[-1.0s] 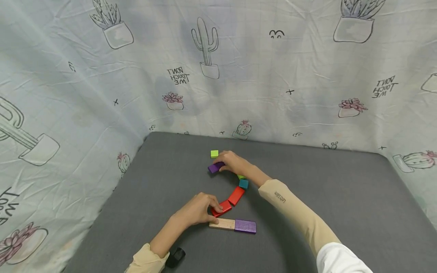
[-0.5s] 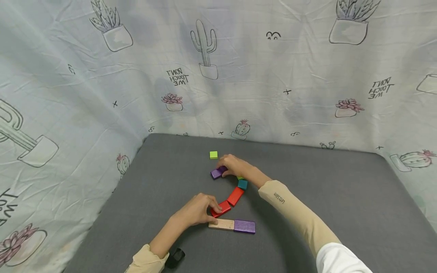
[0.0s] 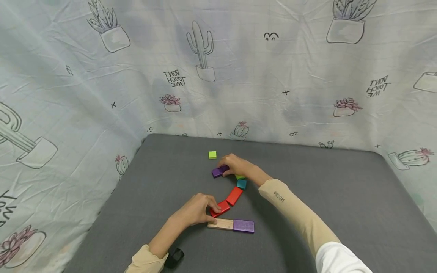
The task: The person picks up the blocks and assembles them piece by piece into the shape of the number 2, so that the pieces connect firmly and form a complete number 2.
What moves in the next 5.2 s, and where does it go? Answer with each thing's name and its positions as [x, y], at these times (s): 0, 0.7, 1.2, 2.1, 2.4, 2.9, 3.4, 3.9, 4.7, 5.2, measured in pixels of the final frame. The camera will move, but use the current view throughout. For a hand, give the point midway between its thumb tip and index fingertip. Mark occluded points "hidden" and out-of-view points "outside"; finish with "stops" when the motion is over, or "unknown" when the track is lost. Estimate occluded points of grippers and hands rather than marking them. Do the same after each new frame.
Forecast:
lime green cube: [212, 155] [212, 155] [212, 155] [212, 155] [212, 155] [212, 155] [212, 155] [211, 155] [200, 158] [200, 178]
right hand: [217, 173] [223, 169] [222, 168] [227, 170] [228, 170] [217, 173] [217, 170] [208, 155] [197, 159] [198, 180]

